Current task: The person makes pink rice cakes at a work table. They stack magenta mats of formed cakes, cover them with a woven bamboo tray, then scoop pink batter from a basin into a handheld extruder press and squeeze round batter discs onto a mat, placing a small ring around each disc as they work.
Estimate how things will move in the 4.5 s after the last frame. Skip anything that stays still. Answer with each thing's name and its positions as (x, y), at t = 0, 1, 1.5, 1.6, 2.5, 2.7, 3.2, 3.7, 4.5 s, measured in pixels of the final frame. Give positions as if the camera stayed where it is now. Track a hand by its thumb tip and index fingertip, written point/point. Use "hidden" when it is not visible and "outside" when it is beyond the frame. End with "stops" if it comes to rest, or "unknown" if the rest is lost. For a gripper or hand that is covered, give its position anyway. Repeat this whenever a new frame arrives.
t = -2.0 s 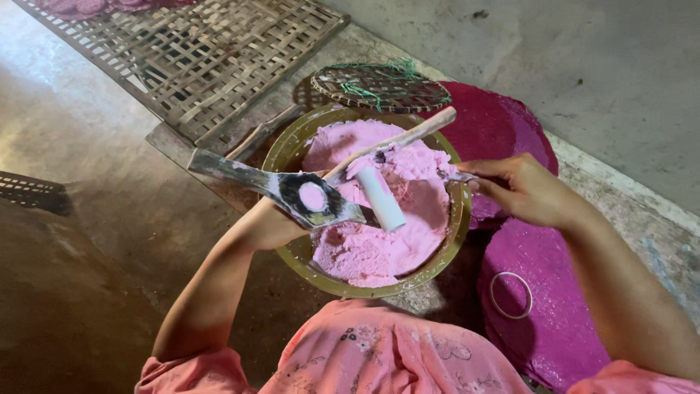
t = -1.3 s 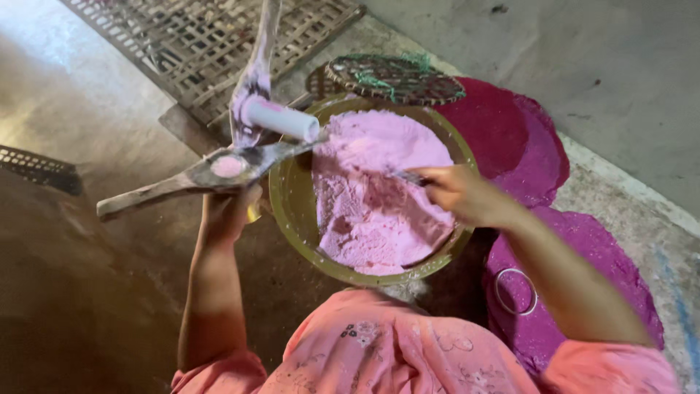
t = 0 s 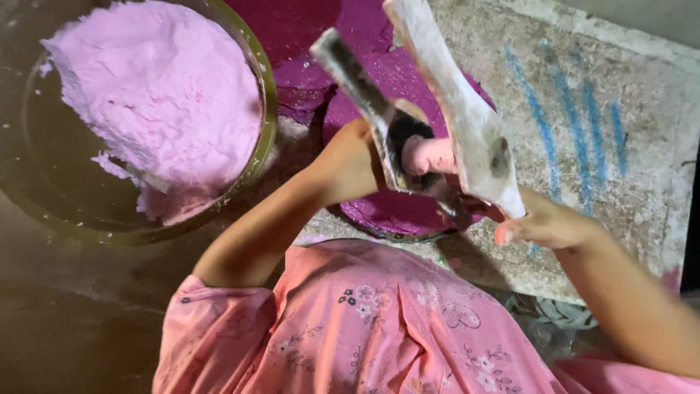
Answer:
handheld extruder press: (437, 148) (423, 184) (412, 150) (404, 145) (387, 144) (403, 148) (395, 133) (509, 128) (550, 158)
small white ring: (369, 169) (369, 169) (369, 169) (369, 169) (369, 169) (369, 169) (369, 169) (378, 175) (378, 156)
left hand: (408, 180)/(412, 135) (315, 85)/(390, 71) (325, 91)/(336, 72) (306, 81)/(324, 74) (304, 73)/(321, 79) (322, 81)/(341, 87) (316, 63)/(341, 68) (380, 208)/(373, 133) (360, 118)/(332, 69)
right hand: (501, 237)/(453, 181) (501, 207)/(446, 211) (482, 160)/(460, 193) (466, 160)/(447, 196) (435, 164)/(434, 201) (450, 160)/(454, 204) (441, 155)/(433, 167) (535, 191)/(486, 162) (562, 222)/(517, 190)

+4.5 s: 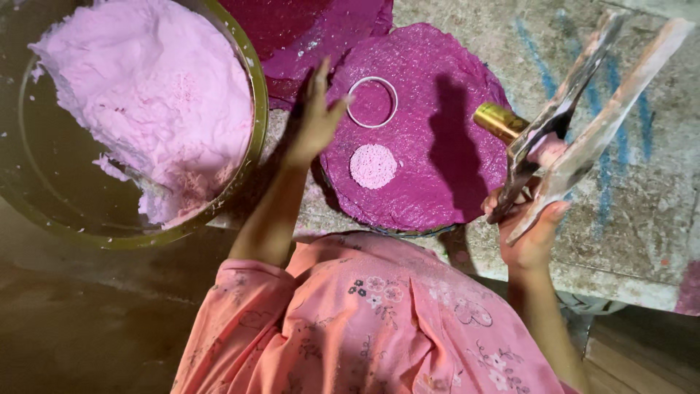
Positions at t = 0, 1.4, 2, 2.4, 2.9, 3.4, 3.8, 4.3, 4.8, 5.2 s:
handheld extruder press: (558, 142) (392, 118) (396, 113) (382, 119) (394, 103) (405, 93) (498, 114) (550, 143) (354, 216) (261, 277)
small white ring: (372, 103) (372, 103) (372, 103) (372, 103) (372, 103) (372, 103) (372, 103) (377, 135) (377, 88) (377, 88)
left hand: (356, 106)/(325, 55) (280, 48)/(317, 70) (300, 47)/(327, 72) (286, 53)/(315, 78) (300, 39)/(325, 60) (341, 97)/(371, 118) (361, 159)/(345, 103) (382, 161)/(363, 86) (369, 245)/(404, 187) (259, 254)/(276, 233)
right hand: (570, 211)/(523, 177) (442, 132)/(451, 165) (431, 130)/(451, 145) (420, 132)/(431, 152) (430, 119)/(442, 132) (449, 129)/(446, 147) (511, 171)/(473, 172) (552, 204)/(506, 191) (423, 252)/(448, 198) (304, 279)/(328, 250)

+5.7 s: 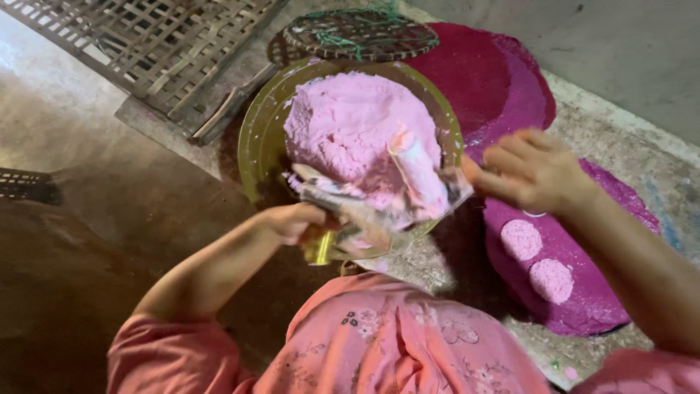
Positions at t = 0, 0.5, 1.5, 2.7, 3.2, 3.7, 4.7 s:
handheld extruder press: (377, 208) (254, 153) (264, 164) (313, 129) (336, 128) (362, 156) (289, 130)
metal batter knife: (310, 175) (303, 182) (367, 213) (401, 137) (409, 156) (402, 173) (366, 151)
left hand: (334, 221)/(350, 221) (284, 176)/(271, 158) (290, 186)/(270, 165) (345, 148)/(341, 131) (350, 147)/(342, 109) (362, 166)/(341, 121) (318, 145)/(284, 99)
right hand: (470, 172)/(458, 166) (327, 203)/(326, 192) (402, 223)/(382, 206) (445, 183)/(439, 161) (416, 181)/(412, 158) (421, 183)/(413, 180) (411, 183)/(400, 160)

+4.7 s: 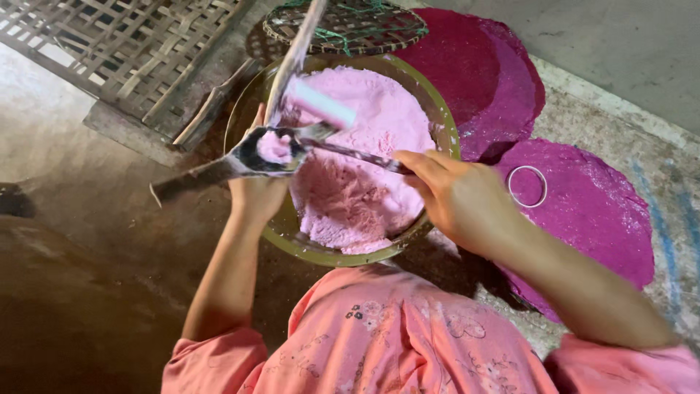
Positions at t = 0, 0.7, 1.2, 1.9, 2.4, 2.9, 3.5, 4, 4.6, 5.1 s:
handheld extruder press: (276, 134) (332, 154) (477, 274) (637, 270) outside (639, 259) (574, 223) (559, 224) (543, 220) (560, 211)
metal batter knife: (361, 155) hidden hidden hidden hidden hidden (378, 228) stops
round magenta mat: (569, 224) (569, 224) (569, 224) (560, 234) (561, 234) (591, 231) stops
left hand: (308, 147)/(268, 99) (340, 206)/(347, 190) (454, 281)/(452, 260) (512, 193)/(518, 159) (480, 242)/(475, 208) (529, 237)/(524, 199) (519, 157)/(536, 153) (498, 161)/(513, 161) (491, 146)/(506, 155) (505, 136)/(523, 147)
right hand: (409, 186)/(397, 163) (414, 160)/(377, 120) (534, 307)/(561, 292) (646, 361)/(609, 293) (671, 359)/(641, 304) (666, 335)/(595, 294) (634, 258)/(587, 281) (608, 251)/(592, 293) (589, 249)/(565, 280) (595, 243)/(570, 258)

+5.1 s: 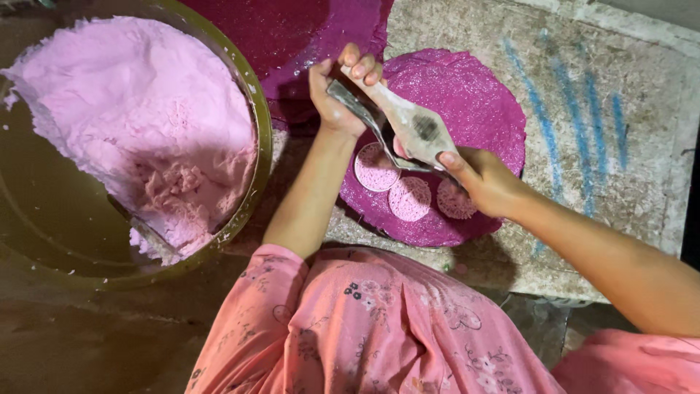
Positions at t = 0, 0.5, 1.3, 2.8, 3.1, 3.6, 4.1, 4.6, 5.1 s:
handheld extruder press: (407, 129) (498, 119) (486, 135) (398, 95) (405, 79) (416, 73) (484, 74) (542, 123) (546, 131)
small white ring: (377, 167) (378, 166) (389, 118) (389, 118) (389, 118) (389, 118) (389, 118) (385, 120) (382, 118)
left hand: (323, 54)/(345, 63) (379, 181)/(380, 114) (412, 95)/(414, 53) (311, 20)/(337, 45) (314, 3)/(341, 26) (343, 26)/(387, 46) (393, 121)/(393, 96) (408, 116)/(405, 115) (380, 105)/(377, 105)
right hand: (443, 156)/(439, 172) (521, 185)/(473, 162) (521, 179)/(477, 182) (440, 107)/(440, 129) (448, 95)/(448, 115) (458, 97)/(457, 124) (507, 118)/(476, 136) (548, 177)/(508, 178) (549, 183)/(506, 181)

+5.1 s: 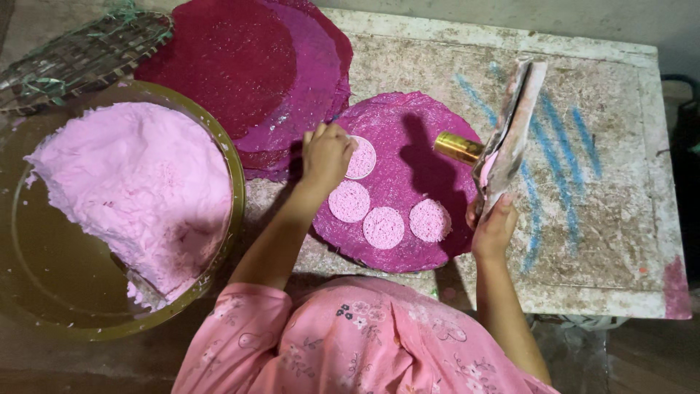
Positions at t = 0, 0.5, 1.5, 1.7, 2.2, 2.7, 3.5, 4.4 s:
handheld extruder press: (503, 151) (498, 157) (391, 263) (364, 329) (212, 303) (40, 227) (50, 248) (133, 228)
metal batter knife: (142, 285) (142, 285) (142, 285) (142, 285) (142, 285) (142, 285) (187, 241) (117, 250)
small white ring: (354, 158) (355, 155) (396, 117) stops
left hand: (352, 146)/(351, 147) (367, 176)/(343, 125) (393, 297)/(426, 240) (358, 319)/(374, 283) (187, 293)/(203, 268) (89, 252)/(95, 245) (90, 248)/(45, 243) (157, 242)/(138, 207)
right hand: (513, 199)/(478, 201) (509, 202)/(476, 201) (446, 301)/(472, 252) (418, 333)/(418, 273) (286, 301)/(299, 272) (116, 198)/(79, 176) (227, 231)/(207, 227) (163, 238)/(143, 223)

